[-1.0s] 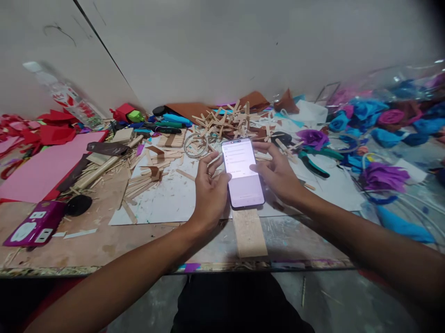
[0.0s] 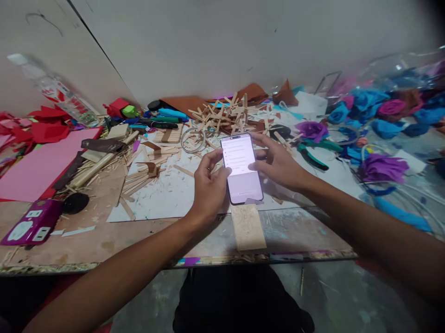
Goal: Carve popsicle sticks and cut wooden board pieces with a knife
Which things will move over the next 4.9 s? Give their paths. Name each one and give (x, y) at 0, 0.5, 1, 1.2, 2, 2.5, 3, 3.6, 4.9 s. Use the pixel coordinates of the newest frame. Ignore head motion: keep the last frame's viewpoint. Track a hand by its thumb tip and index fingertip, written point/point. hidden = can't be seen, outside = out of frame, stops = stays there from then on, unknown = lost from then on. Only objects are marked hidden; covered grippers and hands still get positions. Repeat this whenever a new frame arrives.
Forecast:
smartphone: (242, 169) (245, 172) (243, 173) (241, 172) (238, 171) (238, 171) (238, 172) (238, 172) (140, 202)
left hand: (230, 169)/(226, 153) (235, 170)/(228, 154) (231, 168)/(227, 149) (229, 166)/(228, 149) (227, 164)/(225, 147) (226, 164)/(224, 148) (226, 164)/(225, 147) (224, 162)/(223, 147) (121, 192)/(117, 173)
right hand: (248, 168)/(244, 136) (247, 160)/(248, 141) (251, 173)/(241, 140) (249, 176)/(240, 139) (240, 188)/(239, 134) (240, 188)/(239, 134) (240, 188)/(239, 135) (239, 182)/(236, 135) (250, 160)/(247, 160)

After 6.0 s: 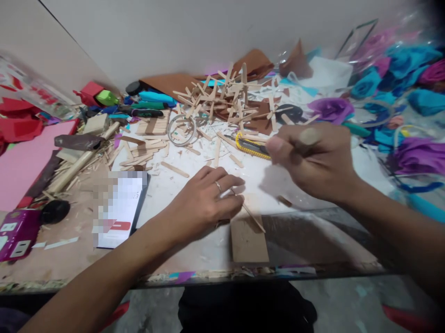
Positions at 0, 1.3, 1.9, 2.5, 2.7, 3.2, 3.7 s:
small rectangular wooden board: (249, 237) (246, 203) (246, 199) (250, 207) (249, 208) stops
carving knife with long olive handle: (300, 144) (305, 146) (296, 152) (298, 153) (305, 156) (281, 157) (262, 157)
wooden popsicle stick: (249, 213) (246, 191) (264, 204) (246, 187) (242, 183) hidden hidden
left hand: (234, 201)/(238, 203) (250, 234)/(247, 213) (267, 271)/(268, 226) (255, 251)/(257, 208) (254, 249)/(253, 205) (250, 245)/(256, 206) (248, 239)/(257, 205)
right hand: (267, 140)/(293, 168) (338, 95)/(315, 169) (320, 105)/(304, 173) (356, 87)/(307, 177) (351, 91)/(319, 178) (306, 103)/(293, 177) (262, 132)/(277, 171)

